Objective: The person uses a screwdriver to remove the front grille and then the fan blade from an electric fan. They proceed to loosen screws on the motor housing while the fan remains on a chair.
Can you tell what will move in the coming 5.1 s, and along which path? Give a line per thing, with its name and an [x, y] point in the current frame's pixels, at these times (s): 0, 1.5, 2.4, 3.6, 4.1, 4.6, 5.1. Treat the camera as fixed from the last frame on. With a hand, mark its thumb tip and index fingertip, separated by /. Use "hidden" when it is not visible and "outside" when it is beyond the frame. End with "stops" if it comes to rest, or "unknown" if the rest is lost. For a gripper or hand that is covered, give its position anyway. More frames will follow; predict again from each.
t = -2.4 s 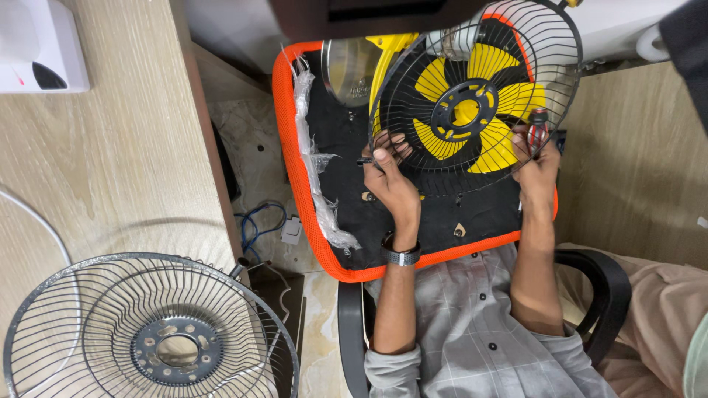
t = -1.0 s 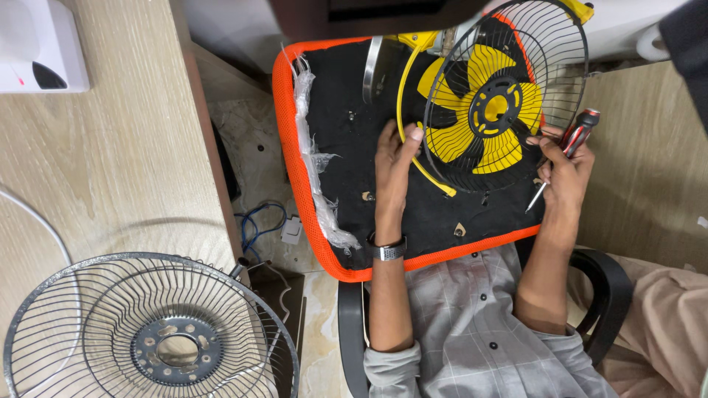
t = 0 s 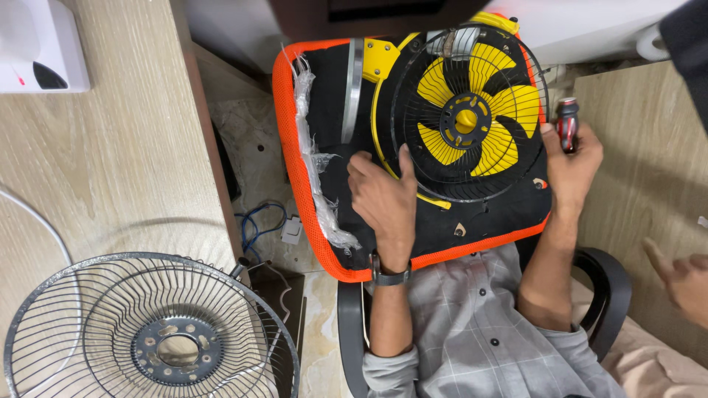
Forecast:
red and black screwdriver: [568, 128] [500, 116] [559, 44] [544, 34] [588, 49] [658, 128] [533, 127]
yellow fan with black wire grille: [466, 119] [439, 157] [440, 167] [441, 168] [436, 161] [435, 154] [409, 151]
silver fan motor: [452, 42] [452, 42] [452, 42] [489, 41] [521, 46] [602, 50] [448, 124]
left hand: [404, 147]/[369, 159] [448, 84]/[430, 44] [435, 81]/[423, 46] [441, 79]/[427, 52] [463, 81]/[453, 51] [464, 85]/[461, 51] [502, 112]/[441, 78]
right hand: [547, 127]/[557, 134] [485, 127]/[500, 112] [535, 58]/[530, 38] [520, 38]/[520, 43] [564, 49]/[562, 50] [640, 66]/[655, 60] [498, 145]/[513, 99]

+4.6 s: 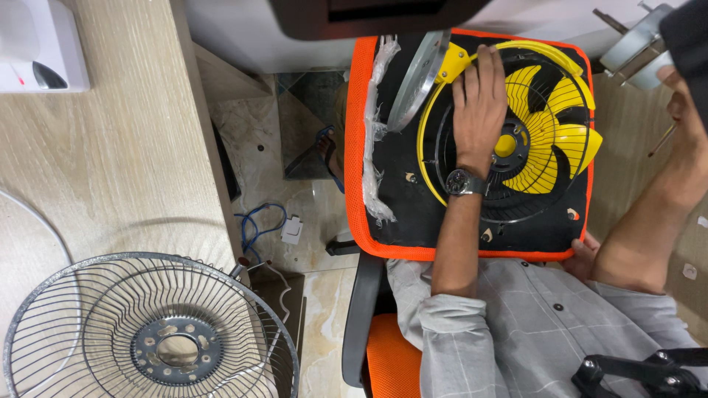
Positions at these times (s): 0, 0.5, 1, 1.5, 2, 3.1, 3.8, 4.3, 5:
red and black screwdriver: [670, 130] [562, 126] [557, 127] [545, 127] [571, 149] [578, 131] [566, 147] stops
silver fan motor: [642, 50] [520, 112] [507, 107] [509, 107] [480, 112] [482, 115] [476, 119] stops
left hand: [488, 84]/[489, 50] [535, 110]/[467, 77] [515, 95]/[480, 92] [527, 111]/[479, 98] [493, 136]/[452, 95] [499, 141]/[448, 101] [489, 142]/[441, 105] [487, 144]/[436, 109] [487, 144]/[436, 109]
right hand: [654, 71]/[667, 66] [526, 144]/[542, 98] [513, 152]/[550, 82] [505, 140]/[541, 110] [550, 138]/[543, 129] [586, 128]/[584, 118] [564, 139]/[571, 136] [563, 142]/[565, 133] [560, 146]/[574, 137]

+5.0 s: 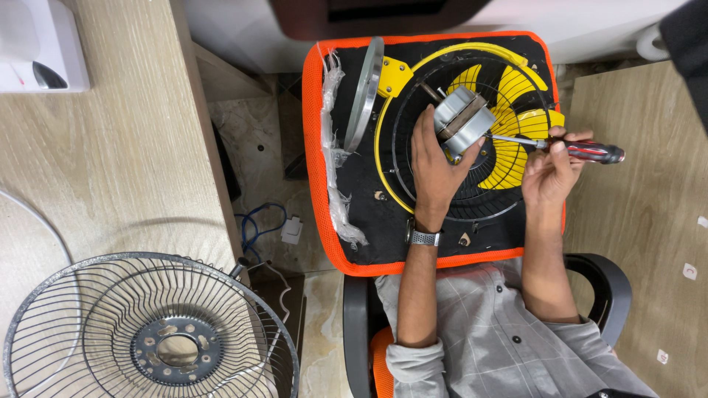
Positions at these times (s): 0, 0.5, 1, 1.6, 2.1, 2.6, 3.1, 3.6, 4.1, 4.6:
red and black screwdriver: [564, 147] [564, 141] [591, 138] [593, 132] [597, 133] [595, 142] [593, 141] [587, 138] [591, 135] [595, 141]
silver fan motor: [462, 121] [465, 119] [499, 110] [499, 108] [498, 108] [494, 111] stops
left hand: [482, 142]/[429, 107] [485, 142]/[432, 106] [516, 137]/[467, 93] [515, 135]/[465, 90] [516, 135]/[464, 91] [511, 137]/[459, 95] stops
right hand: [559, 144]/[574, 135] [565, 142]/[574, 130] [597, 144]/[607, 130] [593, 142]/[607, 123] [594, 140]/[606, 122] [595, 142]/[600, 130] [598, 142]/[598, 134] [594, 147]/[605, 128] [593, 149]/[605, 126] [603, 143]/[605, 128]

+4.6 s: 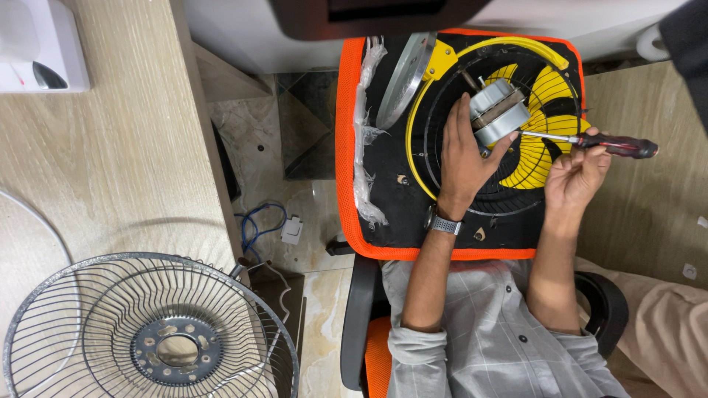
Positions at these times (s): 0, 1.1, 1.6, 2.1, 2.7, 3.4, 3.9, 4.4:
red and black screwdriver: [594, 142] [595, 141] [589, 143] [584, 135] [591, 140] [574, 125] [565, 133] [574, 134]
silver fan motor: [498, 112] [499, 112] [499, 112] [495, 111] [495, 110] [486, 111] [482, 115] [481, 116]
left hand: [515, 138]/[464, 96] [515, 138]/[465, 96] [515, 138]/[465, 95] [513, 138]/[462, 96] [511, 136]/[461, 94] [503, 137]/[451, 96] [498, 139]/[446, 99] [499, 142]/[447, 102]
right hand: [602, 143]/[604, 129] [599, 146]/[604, 131] [604, 143]/[596, 132] [590, 148]/[596, 127] [607, 141]/[597, 130] [587, 133]/[586, 115] [578, 137]/[577, 120] [588, 140]/[584, 127]

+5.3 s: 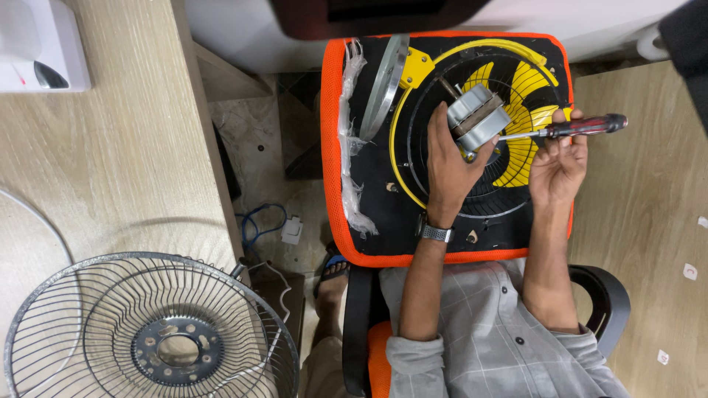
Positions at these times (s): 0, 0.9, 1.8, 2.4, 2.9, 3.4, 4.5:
right hand: [565, 141]/[576, 119] [571, 136]/[574, 123] [566, 139]/[570, 124] [597, 140]/[584, 133] [610, 138]/[581, 130] [585, 138]/[573, 132] [576, 142]/[580, 126]

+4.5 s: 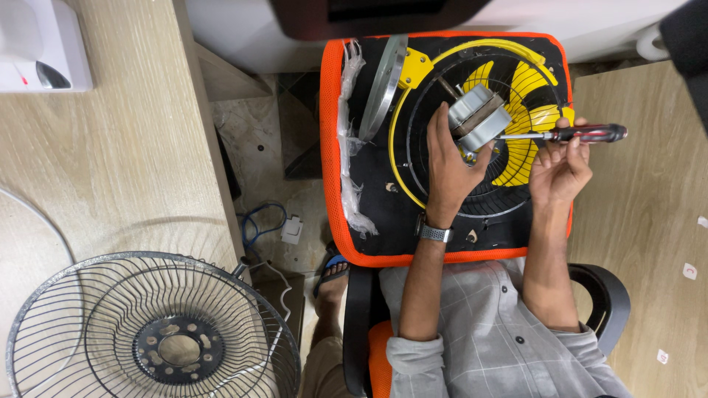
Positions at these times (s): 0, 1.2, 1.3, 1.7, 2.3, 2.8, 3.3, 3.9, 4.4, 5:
red and black screwdriver: [569, 135] [554, 131] [555, 134] [553, 131] [555, 137] stops
silver fan motor: [478, 118] [462, 121] stops
left hand: [492, 145]/[443, 105] [472, 147]/[423, 111] [472, 148]/[421, 112] [472, 147]/[422, 113] [472, 151]/[422, 113] [472, 149]/[425, 113] [474, 149]/[424, 114] [474, 148]/[421, 113] [474, 147]/[422, 113] [460, 141]/[424, 111]
right hand: [577, 141]/[581, 126] [558, 135]/[558, 120] [559, 135]/[556, 125] [552, 135]/[554, 119] [555, 138]/[556, 127] [568, 142]/[565, 129] [564, 138]/[568, 119] [567, 142]/[565, 131] [562, 141]/[555, 132] [573, 140]/[567, 124]

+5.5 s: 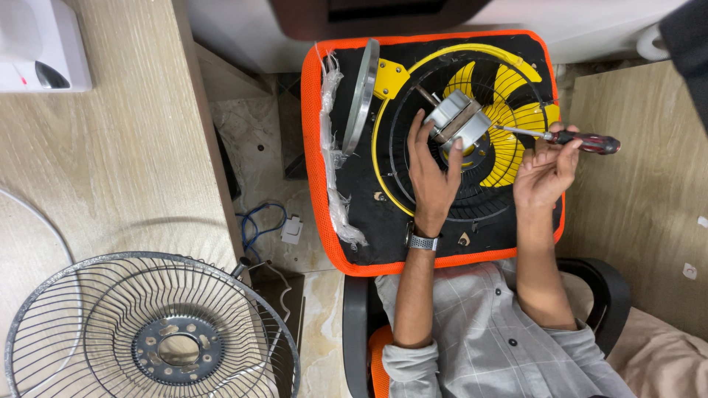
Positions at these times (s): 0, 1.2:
left hand: [460, 142]/[429, 119] [478, 150]/[419, 111]
right hand: [583, 143]/[572, 129] [565, 139]/[570, 126]

